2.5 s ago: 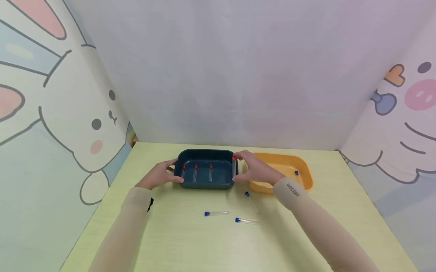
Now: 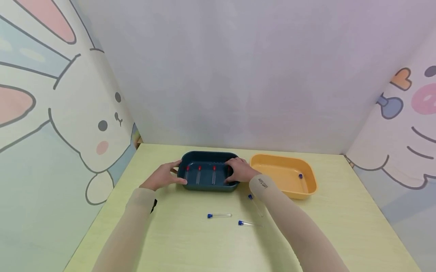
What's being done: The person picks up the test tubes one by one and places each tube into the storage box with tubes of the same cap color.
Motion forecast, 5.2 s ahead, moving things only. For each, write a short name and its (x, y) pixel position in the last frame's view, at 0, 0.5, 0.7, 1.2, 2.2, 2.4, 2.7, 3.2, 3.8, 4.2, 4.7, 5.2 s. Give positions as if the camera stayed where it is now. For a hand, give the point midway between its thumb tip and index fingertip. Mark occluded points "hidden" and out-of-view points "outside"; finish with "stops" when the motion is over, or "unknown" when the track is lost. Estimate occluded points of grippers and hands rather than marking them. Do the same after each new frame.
left hand: (183, 172) (183, 172) (182, 171) (179, 165) (199, 171) (203, 174) (209, 178) (215, 191) (218, 211) (213, 218) (211, 221) (212, 216)
right hand: (224, 174) (224, 173) (226, 172) (230, 169) (253, 169) (258, 169) (266, 170) (280, 170) (292, 171) (298, 172) unknown

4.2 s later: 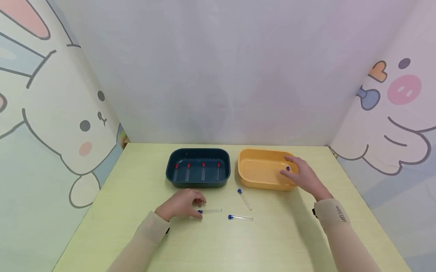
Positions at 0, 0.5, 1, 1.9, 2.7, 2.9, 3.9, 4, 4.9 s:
blue-capped test tube: (210, 211) (210, 211) (210, 209) (223, 192) (229, 184) (232, 182) (248, 164) (249, 164) (252, 159)
left hand: (202, 215) (201, 217) (202, 213) (215, 196) (225, 185) (228, 182) (252, 158) (252, 157) (255, 156)

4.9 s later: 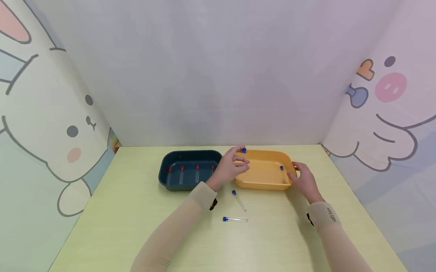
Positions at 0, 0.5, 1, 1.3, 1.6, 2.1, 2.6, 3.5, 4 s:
blue-capped test tube: (245, 159) (246, 157) (252, 157) (257, 159) (261, 163) (270, 168) (273, 172) (269, 173) (268, 173)
left hand: (248, 157) (249, 154) (255, 153) (261, 156) (265, 162) (274, 169) (278, 174) (274, 173) (271, 174)

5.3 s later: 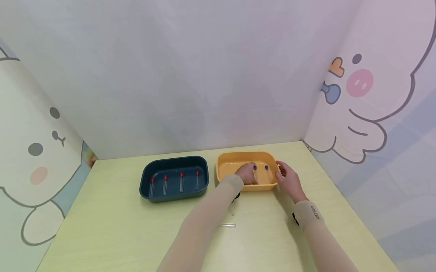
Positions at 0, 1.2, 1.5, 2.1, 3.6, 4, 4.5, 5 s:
left hand: (259, 174) (248, 162) (243, 159) (237, 166) (228, 205) stops

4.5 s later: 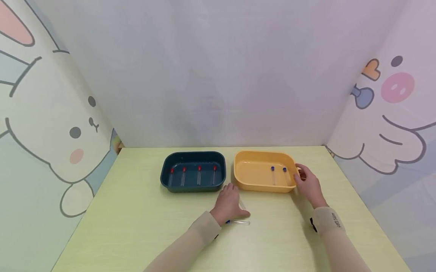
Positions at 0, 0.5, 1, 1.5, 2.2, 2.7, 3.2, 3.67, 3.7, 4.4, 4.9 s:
blue-capped test tube: (243, 204) (243, 204) (247, 201) (254, 180) (259, 169) (258, 166) (259, 169) (259, 172) stops
left hand: (244, 205) (246, 205) (252, 202) (259, 180) (264, 169) (263, 167) (263, 170) (264, 174) stops

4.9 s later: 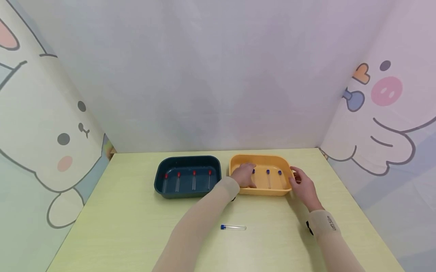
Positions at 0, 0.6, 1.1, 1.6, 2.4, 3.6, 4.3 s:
left hand: (258, 178) (259, 177) (258, 171) (257, 170) (250, 182) (233, 222) (228, 225)

